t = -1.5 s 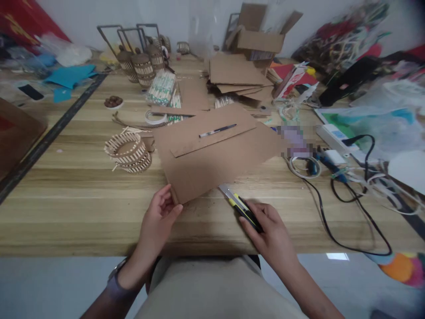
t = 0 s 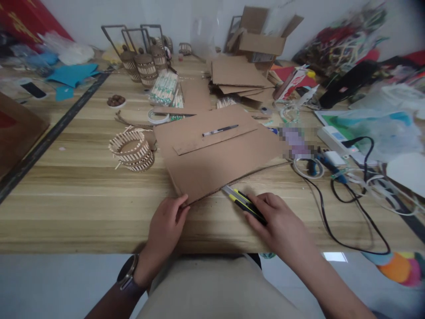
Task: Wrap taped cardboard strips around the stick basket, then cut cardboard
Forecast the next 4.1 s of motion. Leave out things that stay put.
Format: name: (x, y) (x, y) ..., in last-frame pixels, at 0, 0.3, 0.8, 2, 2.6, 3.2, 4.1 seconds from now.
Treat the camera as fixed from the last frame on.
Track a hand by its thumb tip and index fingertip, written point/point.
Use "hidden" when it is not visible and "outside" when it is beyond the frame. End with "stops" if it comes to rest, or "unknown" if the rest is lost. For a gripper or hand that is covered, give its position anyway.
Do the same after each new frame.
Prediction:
yellow and black utility knife: (244, 204) (238, 208) (232, 216) (213, 224) (213, 222) (211, 222) (237, 228)
left hand: (185, 204)/(188, 197) (188, 212)/(191, 207) (189, 187)/(196, 172) unknown
right hand: (246, 210)/(243, 197) (238, 215)/(236, 200) (232, 223)/(231, 206) (220, 232)/(212, 217) (220, 231)/(213, 216) (220, 230)/(213, 216) (247, 189)/(239, 184)

